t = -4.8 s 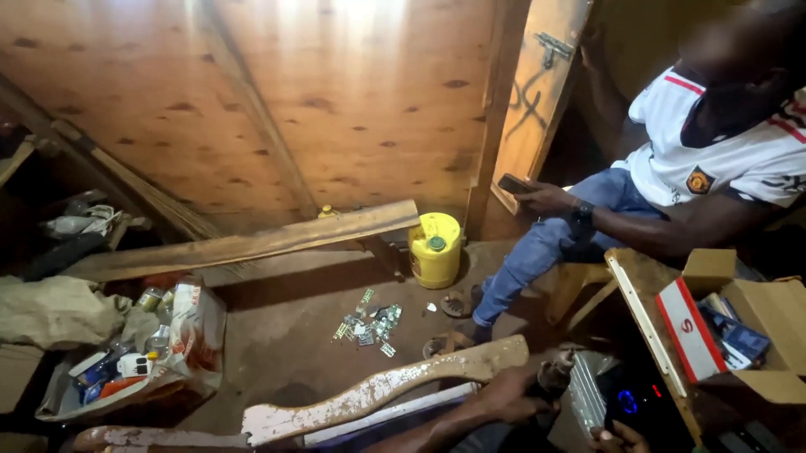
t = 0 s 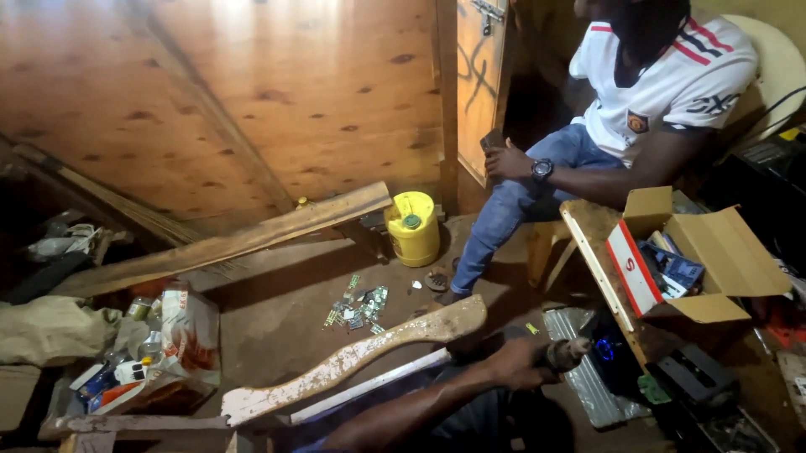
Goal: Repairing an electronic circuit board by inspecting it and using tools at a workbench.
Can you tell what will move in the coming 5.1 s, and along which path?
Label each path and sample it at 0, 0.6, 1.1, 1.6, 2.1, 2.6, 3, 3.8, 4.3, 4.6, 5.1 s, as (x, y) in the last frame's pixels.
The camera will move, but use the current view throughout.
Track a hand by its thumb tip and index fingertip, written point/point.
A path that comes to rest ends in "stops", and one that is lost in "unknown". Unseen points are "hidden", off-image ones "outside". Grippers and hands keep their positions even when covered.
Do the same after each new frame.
hot air rework gun: (562, 355) (589, 417) (574, 434) (594, 403) (613, 407) (620, 405) stops
black tweezers: hidden hidden outside (676, 447) (682, 437) stops
left hand: (558, 381)/(562, 357) (585, 434)/(588, 420) (574, 438)/(586, 434) (579, 411)/(597, 395) (602, 409)/(603, 404) (616, 411)/(625, 401) (620, 410)/(625, 396) (608, 407)/(624, 396) (622, 414)/(625, 399) stops

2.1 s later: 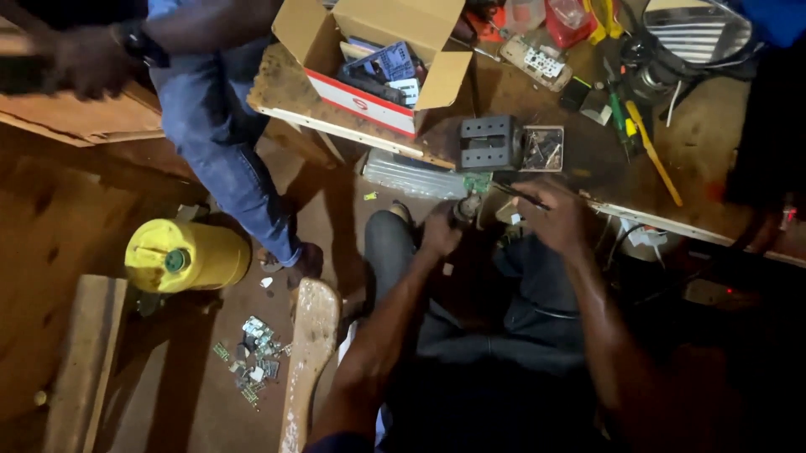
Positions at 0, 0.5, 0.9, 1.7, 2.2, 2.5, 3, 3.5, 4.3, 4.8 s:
left hand: (463, 222)/(460, 215) (471, 213)/(467, 197) (473, 210)/(464, 195) (465, 218)/(463, 196) (476, 212)/(465, 196) (480, 211)/(465, 196) (480, 211)/(465, 196) (478, 210)/(466, 195) stops

